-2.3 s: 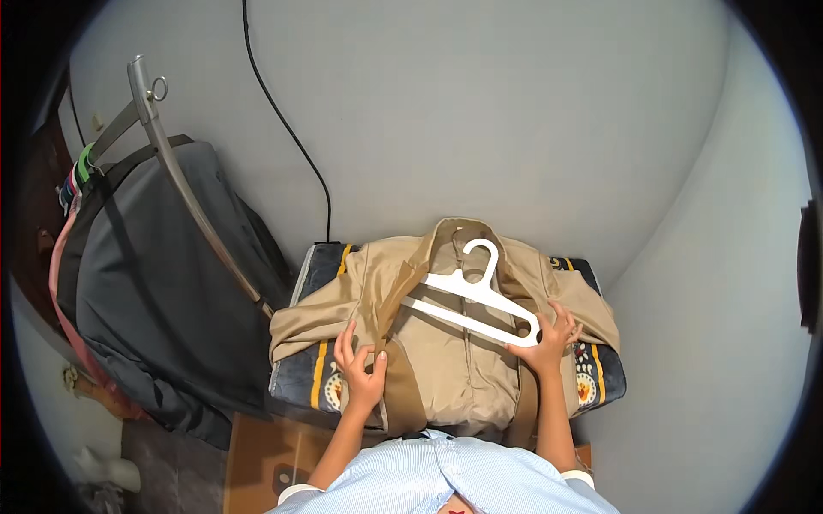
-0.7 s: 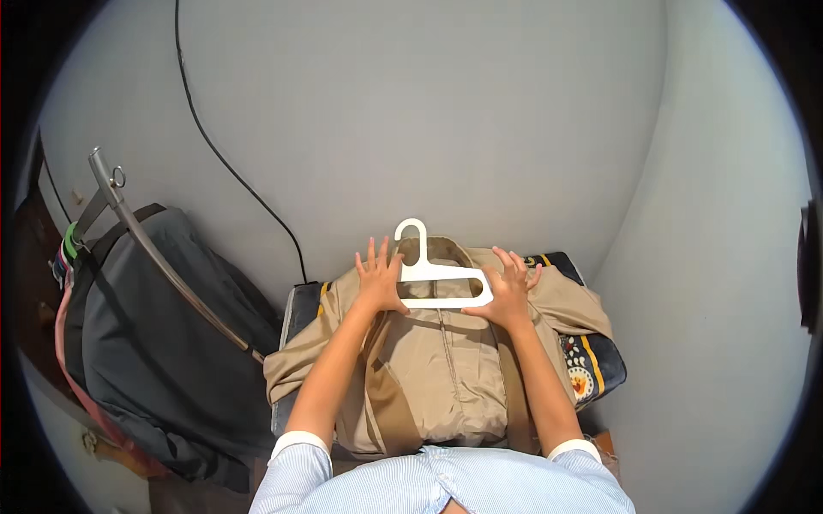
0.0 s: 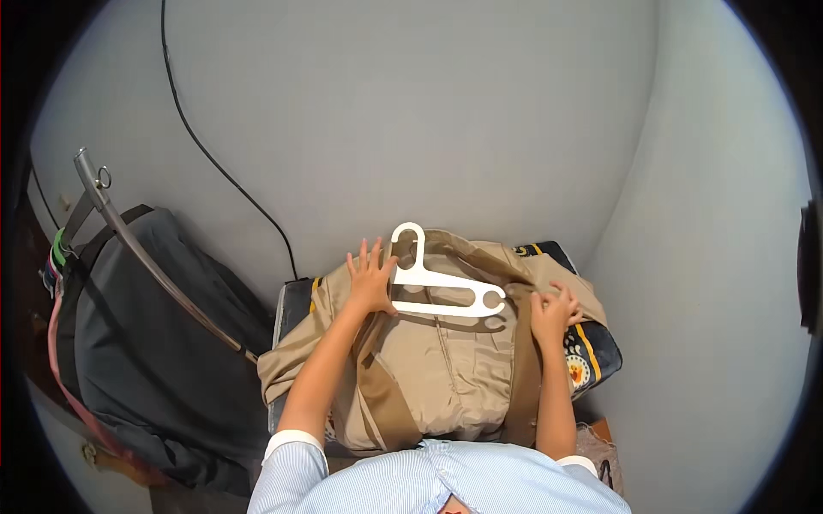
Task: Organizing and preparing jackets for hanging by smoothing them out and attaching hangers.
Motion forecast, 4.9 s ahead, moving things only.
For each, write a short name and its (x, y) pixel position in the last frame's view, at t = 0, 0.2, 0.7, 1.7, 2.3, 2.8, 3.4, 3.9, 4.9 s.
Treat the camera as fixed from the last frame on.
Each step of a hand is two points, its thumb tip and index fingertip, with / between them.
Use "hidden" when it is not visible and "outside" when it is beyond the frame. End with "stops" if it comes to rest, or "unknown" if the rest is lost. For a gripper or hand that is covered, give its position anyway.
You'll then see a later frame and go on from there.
white plastic hanger: (418, 280) (421, 279) (424, 256) stops
left hand: (392, 314)/(395, 260) (398, 313)/(397, 261) (414, 289)/(396, 241) (384, 425)/(368, 430) (444, 423)/(430, 426) (434, 424)/(431, 404) (457, 416)/(444, 396) (454, 417)/(448, 419) (464, 433)/(448, 417)
right hand: (534, 297)/(537, 306) (533, 289)/(538, 298) (469, 344)/(477, 339) (504, 397)/(522, 382) (497, 416)/(511, 413) (484, 429)/(483, 422) (477, 415)/(466, 403) (474, 418)/(477, 411) (466, 416)/(460, 408)

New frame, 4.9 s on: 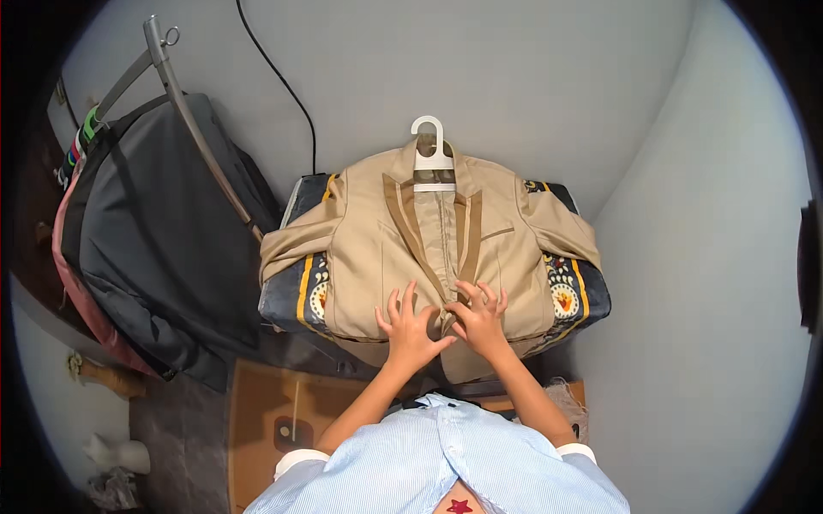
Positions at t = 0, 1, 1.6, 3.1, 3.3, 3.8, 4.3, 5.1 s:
left hand: (449, 337)/(437, 317) (445, 326)/(436, 319) (446, 329)/(432, 322) (437, 337)/(431, 337) (437, 341)/(431, 341) (438, 346)/(435, 345) (442, 342)/(439, 344) (439, 359)/(433, 347)
right hand: (454, 322)/(450, 311) (449, 304)/(452, 296) (447, 314)/(455, 309) (445, 334)/(444, 327) (448, 333)/(450, 328) (447, 338)/(449, 333) stops

